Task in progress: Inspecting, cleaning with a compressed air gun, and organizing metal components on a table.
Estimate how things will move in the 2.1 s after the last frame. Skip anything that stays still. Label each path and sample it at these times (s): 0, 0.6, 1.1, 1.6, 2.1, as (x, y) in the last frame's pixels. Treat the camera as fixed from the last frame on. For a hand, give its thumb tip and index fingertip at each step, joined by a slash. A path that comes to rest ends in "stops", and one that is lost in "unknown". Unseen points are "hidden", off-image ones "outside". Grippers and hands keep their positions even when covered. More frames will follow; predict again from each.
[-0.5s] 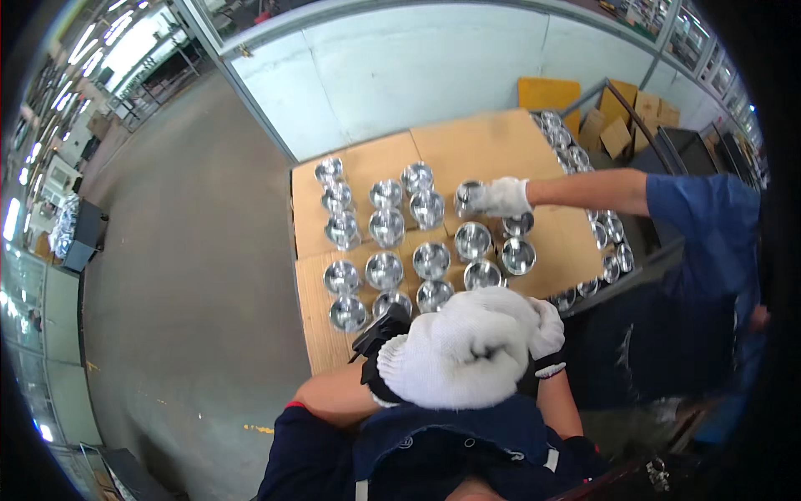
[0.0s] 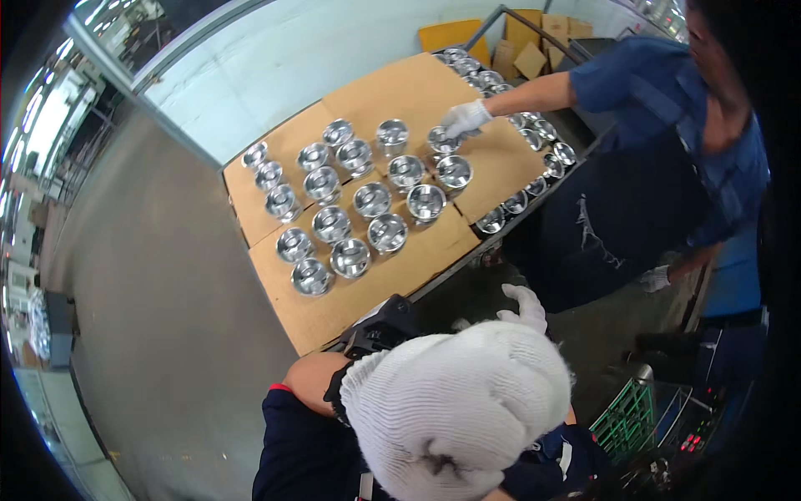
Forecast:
left hand: (485, 453)/(480, 459) (655, 427)/(660, 425) (666, 395)/(680, 386) (527, 290)/(500, 273) (550, 245)/(533, 226)
right hand: (503, 314)/(509, 289) (561, 341)/(568, 322) (568, 338)/(575, 320) (565, 318)/(574, 300) (588, 284)/(599, 277)

